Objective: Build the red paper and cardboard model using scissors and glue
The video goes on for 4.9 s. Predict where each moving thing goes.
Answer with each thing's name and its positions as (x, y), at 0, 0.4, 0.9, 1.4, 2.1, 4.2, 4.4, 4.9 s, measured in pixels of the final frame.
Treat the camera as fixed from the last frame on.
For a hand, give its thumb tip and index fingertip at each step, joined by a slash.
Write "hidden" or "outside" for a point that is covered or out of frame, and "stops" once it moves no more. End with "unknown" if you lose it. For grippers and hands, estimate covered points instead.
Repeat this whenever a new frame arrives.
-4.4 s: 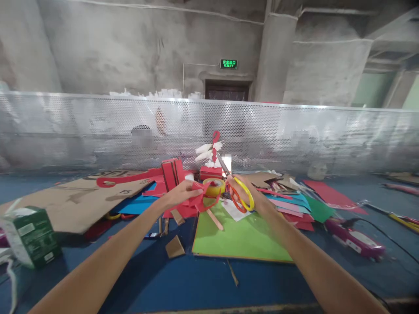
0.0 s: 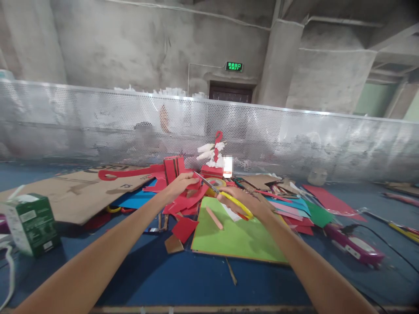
scissors with yellow and red handles: (225, 195) (224, 195) (225, 195) (225, 196) (224, 198) (226, 198) (228, 211) (228, 222)
small red paper cutout: hidden hidden hidden hidden hidden hidden (195, 181) (203, 190)
left hand: (202, 179)/(196, 188) (200, 179)/(194, 187) (201, 179)/(195, 187) (201, 179)/(194, 186) (200, 179)/(194, 187) (200, 179)/(195, 187) (199, 180)/(195, 183) (204, 188)/(203, 188)
right hand: (215, 197)/(221, 202) (215, 198)/(222, 201) (213, 198)/(220, 201) (214, 198)/(219, 200) (213, 201)/(214, 200) (217, 199)/(223, 203) (224, 210)/(225, 209) (225, 222)/(230, 217)

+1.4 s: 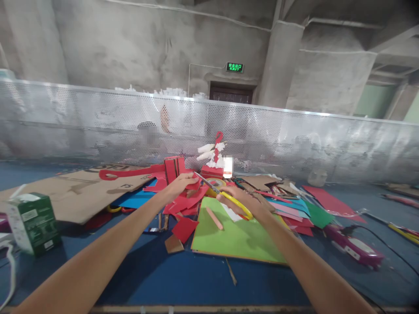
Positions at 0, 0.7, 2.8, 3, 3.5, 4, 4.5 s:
scissors with yellow and red handles: (225, 196) (224, 198) (226, 198) (228, 211) (228, 222) stops
small red paper cutout: hidden hidden hidden (196, 181) (203, 190) (204, 199) (211, 199)
left hand: (201, 179)/(195, 186) (200, 179)/(194, 188) (200, 180)/(195, 187) (199, 180)/(195, 183) (204, 188)/(203, 189) (206, 195)/(204, 195) (210, 194)/(208, 196)
right hand: (214, 198)/(219, 200) (213, 201)/(214, 200) (217, 199)/(223, 204) (224, 210)/(225, 210) (225, 223)/(230, 218) (224, 218)/(234, 219) (215, 201)/(219, 204)

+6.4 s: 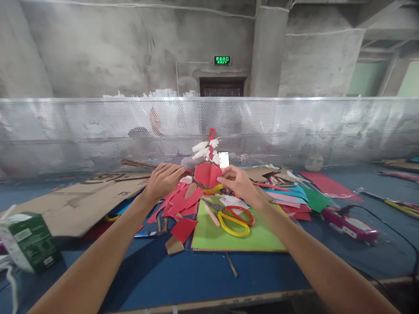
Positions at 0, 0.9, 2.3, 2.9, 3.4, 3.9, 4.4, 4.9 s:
red hexagonal model with long hooked neck: (204, 174) (207, 175) (185, 165) (171, 172) (167, 175) (165, 172) (165, 163) (165, 163)
small red paper cutout: (215, 175) (216, 176) (222, 171) (235, 165) (230, 170) (225, 177) (220, 182) (220, 183)
brown cardboard strip: (191, 190) (191, 190) (191, 190) (191, 190) (191, 190) (191, 190) (191, 186) (188, 174)
left hand: (182, 174)/(186, 173) (183, 175)/(187, 174) (167, 167)/(167, 161) (155, 174)/(154, 169) (152, 175)/(153, 170) (158, 167)/(160, 164) (185, 196)/(194, 194) (184, 180)/(185, 173)
right hand: (217, 178)/(224, 178) (216, 176)/(226, 179) (221, 171)/(229, 175) (236, 163)/(239, 167) (231, 169)/(234, 171) (226, 176)/(229, 176) (222, 180)/(224, 180) (222, 180)/(225, 181)

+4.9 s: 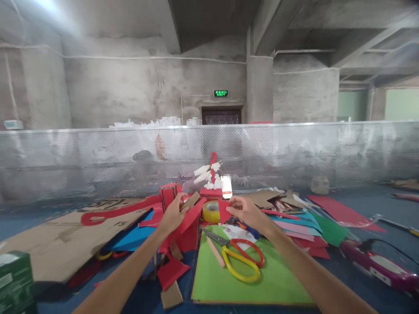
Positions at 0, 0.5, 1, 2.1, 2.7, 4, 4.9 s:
small red paper cutout: (225, 211) (222, 211) (216, 214) (211, 205) (214, 208) (213, 212) (213, 213)
brown cardboard strip: (191, 201) (189, 191) (211, 198) (218, 194) (220, 196) (223, 200) (220, 202)
left hand: (187, 207)/(188, 199) (190, 194)/(189, 194) (214, 214)/(208, 210) (208, 209)/(208, 199) (213, 211)/(213, 201) (213, 211)/(214, 203) (215, 213)/(217, 199)
right hand: (226, 208)/(230, 209) (222, 208)/(225, 210) (216, 211)/(222, 213) (215, 206)/(220, 207) (216, 209)/(227, 202) (216, 209)/(217, 204) (215, 213)/(214, 208)

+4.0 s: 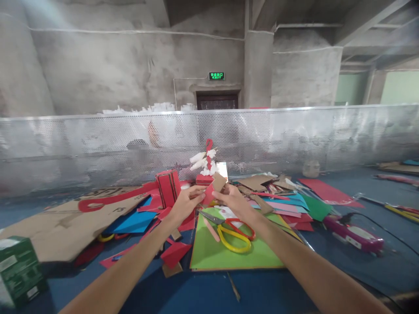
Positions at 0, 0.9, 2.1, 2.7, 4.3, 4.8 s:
scissors with yellow and red handles: (228, 231) (228, 231) (228, 231) (229, 230) (214, 206) (213, 207)
small red paper cutout: (208, 195) (208, 197) (207, 198) (185, 192) (190, 192) (189, 193)
brown cardboard strip: (217, 184) (215, 185) (213, 188) (190, 181) (196, 180) (196, 180)
left hand: (208, 195)/(209, 188) (210, 196)/(212, 184) (211, 197)/(211, 202) (191, 187)/(188, 191) (194, 187)/(190, 193) (194, 188)/(190, 193)
right hand: (211, 193)/(212, 189) (209, 196)/(209, 192) (208, 199)/(208, 195) (228, 237)/(226, 228) (208, 205)/(210, 212) (207, 205)/(216, 213)

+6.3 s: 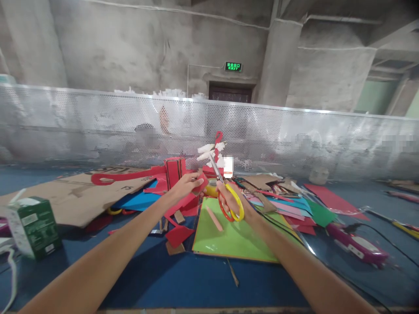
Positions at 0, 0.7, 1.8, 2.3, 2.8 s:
small red paper cutout: (201, 183) (212, 187) (212, 187) (211, 188) (193, 176)
left hand: (208, 181)/(204, 185) (214, 182)/(208, 189) (212, 185)/(209, 187) (215, 188)/(212, 189) (199, 172)/(195, 173)
right hand: (216, 182)/(217, 193) (215, 188)/(224, 183) stops

